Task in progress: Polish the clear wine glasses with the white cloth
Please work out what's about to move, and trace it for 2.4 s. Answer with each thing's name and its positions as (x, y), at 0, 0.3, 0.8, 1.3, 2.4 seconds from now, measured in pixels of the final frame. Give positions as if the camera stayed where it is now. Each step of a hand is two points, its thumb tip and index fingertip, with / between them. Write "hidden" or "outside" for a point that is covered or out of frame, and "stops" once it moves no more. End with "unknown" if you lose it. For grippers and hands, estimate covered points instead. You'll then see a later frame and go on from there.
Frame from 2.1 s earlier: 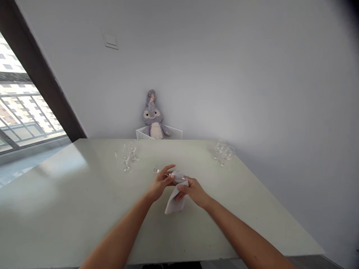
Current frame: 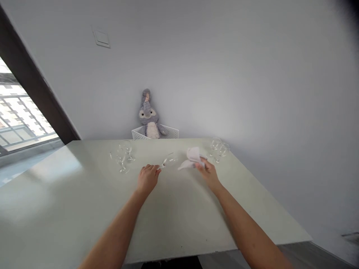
white cloth: (192, 157) (178, 166) (180, 176) (180, 175) (166, 197)
clear wine glass: (165, 161) (171, 168) (176, 162) (186, 163) (160, 167)
left hand: (160, 170)/(160, 169) (168, 178)/(168, 182) (168, 174)/(170, 169) (179, 182)/(182, 172) (168, 173)/(154, 160)
right hand: (197, 164)/(192, 159) (179, 181)/(172, 175) (193, 163)/(186, 165) (181, 173)/(179, 173) (175, 183)/(172, 175)

